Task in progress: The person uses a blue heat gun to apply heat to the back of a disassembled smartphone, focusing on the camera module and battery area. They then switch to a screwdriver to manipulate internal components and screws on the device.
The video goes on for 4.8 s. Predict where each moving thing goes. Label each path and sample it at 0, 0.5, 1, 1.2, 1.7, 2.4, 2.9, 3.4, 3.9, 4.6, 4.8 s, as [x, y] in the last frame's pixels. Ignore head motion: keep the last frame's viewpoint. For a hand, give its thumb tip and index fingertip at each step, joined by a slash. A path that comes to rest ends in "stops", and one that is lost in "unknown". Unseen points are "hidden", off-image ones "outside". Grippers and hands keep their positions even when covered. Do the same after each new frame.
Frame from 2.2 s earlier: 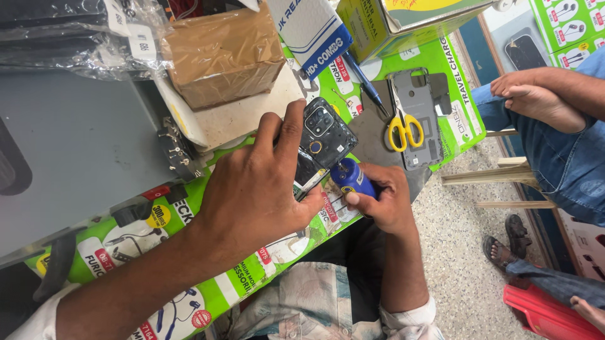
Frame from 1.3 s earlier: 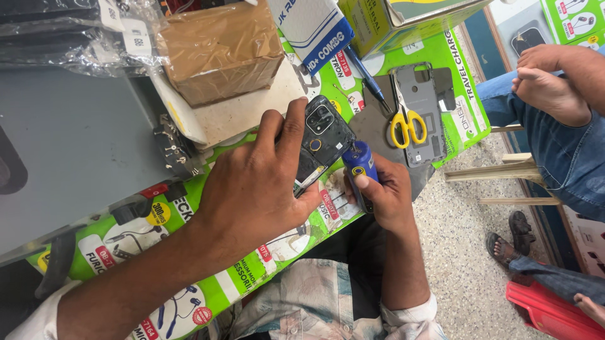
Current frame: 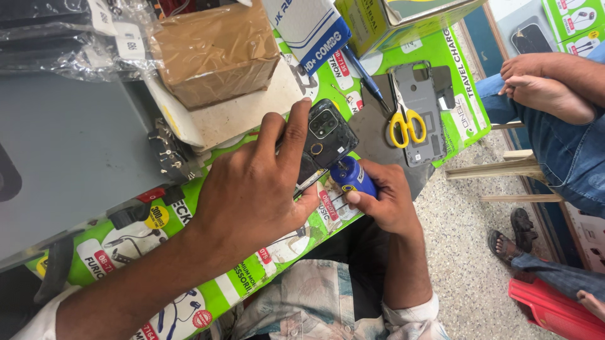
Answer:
blue handheld electric tool: [354, 180] [354, 181] [362, 176] [359, 180] [359, 179] [362, 184] [364, 181] [361, 182] [366, 181] [366, 186] [364, 188]
left hand: [314, 193]/[301, 103] [313, 196]/[307, 106] [314, 194]/[303, 104] [315, 195]/[304, 104] [319, 198]/[304, 106] [321, 207]/[291, 111] [322, 204]/[299, 108] [320, 197]/[304, 105] [322, 204]/[302, 107] [320, 201]/[303, 107] [319, 198]/[299, 104]
right hand: [349, 197]/[344, 178] [348, 198]/[343, 176] [360, 186]/[350, 175] [353, 192]/[346, 178] [354, 196]/[348, 179] [357, 200]/[348, 186] [359, 195]/[350, 182] [354, 199]/[350, 179] [359, 193]/[360, 172] [360, 202]/[355, 182] [356, 206]/[352, 180]

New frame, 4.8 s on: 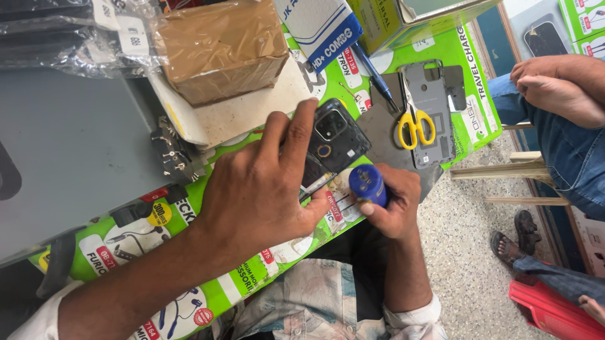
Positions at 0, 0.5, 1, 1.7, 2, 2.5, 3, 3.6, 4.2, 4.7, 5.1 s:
right hand: [362, 205]/[358, 178] [352, 202]/[352, 180] [359, 194]/[358, 172] [351, 204]/[353, 181] [351, 199]/[352, 178] [357, 194]/[358, 172] [358, 193]/[359, 171] [362, 198]/[360, 175] [371, 193]/[367, 180] [365, 195]/[364, 180] [367, 189]/[364, 177]

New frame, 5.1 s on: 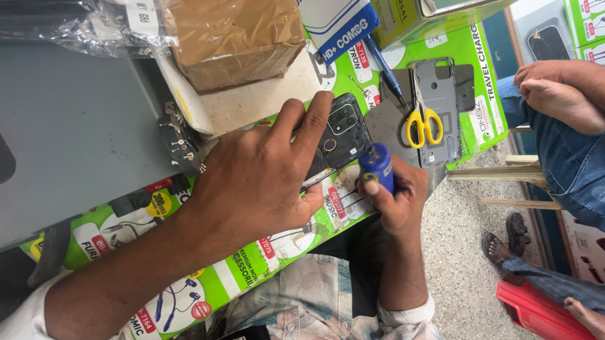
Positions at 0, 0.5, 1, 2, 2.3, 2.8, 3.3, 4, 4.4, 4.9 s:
disassembled black smartphone: [315, 155] [313, 160] [283, 181] [310, 174] stops
blue handheld electric tool: [377, 171] [388, 169] [366, 183] [360, 164] [354, 161] [322, 117] [330, 129] [348, 142] [345, 137] [366, 149]
yellow-handled scissors: [421, 113] [421, 113] [421, 113] [421, 113] [421, 113] [415, 104] [434, 148] [384, 165] [373, 163] [382, 157]
left hand: [316, 189]/[322, 88] [302, 198]/[315, 105] [342, 193]/[342, 162] [368, 188]/[359, 129] [366, 173]/[365, 155] [338, 132]/[322, 104] [347, 152]/[328, 107] [350, 166]/[344, 119] [345, 163]/[339, 108] [365, 178]/[358, 123]
right hand: [369, 183]/[366, 171] [386, 173]/[375, 164] [354, 202]/[362, 167] [368, 192]/[387, 133] [352, 196]/[365, 166] [415, 121]/[432, 109] [428, 151]/[441, 132] [368, 189]/[374, 129] [352, 177]/[368, 125] [363, 171]/[373, 123]

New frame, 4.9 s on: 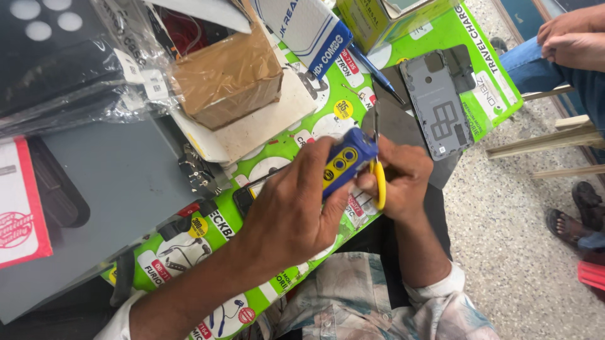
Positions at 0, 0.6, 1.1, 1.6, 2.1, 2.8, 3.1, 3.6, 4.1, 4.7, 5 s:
disassembled black smartphone: [269, 187] [269, 187] [269, 187] [269, 187] [288, 196] [373, 99] [274, 151] [172, 162] [182, 166] [175, 165] [174, 160]
blue handheld electric tool: [344, 161] [296, 151] [325, 152] [353, 158] [384, 136] [446, 151] [380, 174] [299, 223] [300, 227] stops
yellow-handled scissors: [377, 165] [406, 98] [407, 88] [402, 90] stops
left hand: [348, 187]/[332, 141] [301, 172]/[291, 112] [340, 177]/[320, 123] [356, 211]/[339, 132] [312, 218]/[316, 169] [343, 189]/[324, 165] [313, 183]/[333, 121] [173, 223]/[231, 91] [171, 236]/[250, 101] [151, 235]/[248, 105] [144, 223]/[246, 109]
right hand: [357, 181]/[363, 135] [426, 120]/[430, 79] [432, 96]/[440, 84] [379, 149]/[352, 136] [373, 134]/[366, 121] [421, 146]/[435, 124] [360, 176]/[369, 147] [312, 239]/[282, 202] [311, 246]/[285, 204] [312, 246]/[290, 204] [317, 250]/[288, 208]

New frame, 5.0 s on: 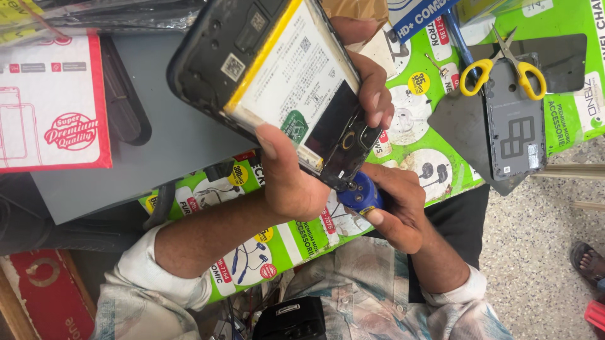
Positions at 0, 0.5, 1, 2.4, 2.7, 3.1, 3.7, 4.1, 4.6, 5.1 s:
disassembled black smartphone: [279, 80] [282, 77] [284, 99] [266, 220] [260, 214] [263, 198] [252, 135] [268, 140] [303, 133] [290, 115]
blue handheld electric tool: [361, 195] [425, 185] [373, 204] [374, 197] [374, 200] [378, 203] [439, 201] [392, 209] [389, 205] [390, 202]
left hand: [260, 143]/[361, 39] [251, 130]/[365, 43] [283, 163]/[349, 51] [323, 324]/[315, 131] [300, 321]/[320, 132] [307, 284]/[331, 121] [303, 219]/[342, 73] [301, 212]/[349, 82] [334, 191]/[375, 92] [315, 165]/[362, 77]
right hand: [374, 220]/[350, 169] [452, 192]/[392, 164] [395, 223]/[351, 198] [395, 221]/[357, 179] [394, 224]/[359, 179] [399, 227]/[362, 179] [457, 213]/[399, 193] [417, 231]/[376, 191] [413, 229]/[374, 185] [413, 226]/[376, 181]

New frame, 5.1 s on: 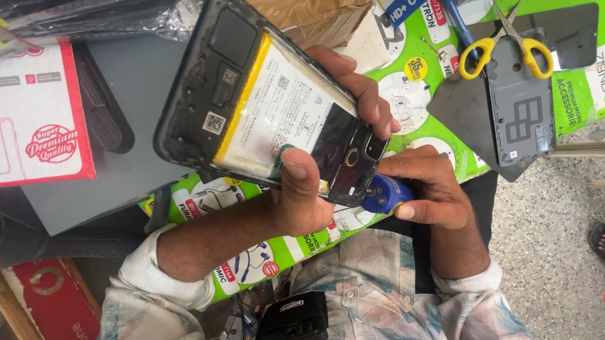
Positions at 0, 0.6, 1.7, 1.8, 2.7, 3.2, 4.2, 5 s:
disassembled black smartphone: [272, 111] [269, 114] [306, 113] [303, 110] [294, 117] [266, 99] [261, 103] [273, 103]
blue handheld electric tool: [388, 195] [494, 139] [404, 175] [405, 177] [386, 184] [386, 176] [384, 191] [386, 181]
left hand: [295, 171]/[350, 66] [290, 187]/[353, 81] [347, 161]/[393, 79] [339, 164]/[392, 65] [331, 162]/[360, 76] [321, 126]/[333, 63] [321, 135]/[330, 65] [318, 141]/[345, 74]
right hand: [412, 218]/[373, 172] [534, 146]/[463, 123] [423, 195]/[386, 167] [425, 198]/[386, 175] [410, 208]/[374, 162] [397, 195]/[378, 151] [395, 212]/[379, 166] [388, 201]/[378, 158]

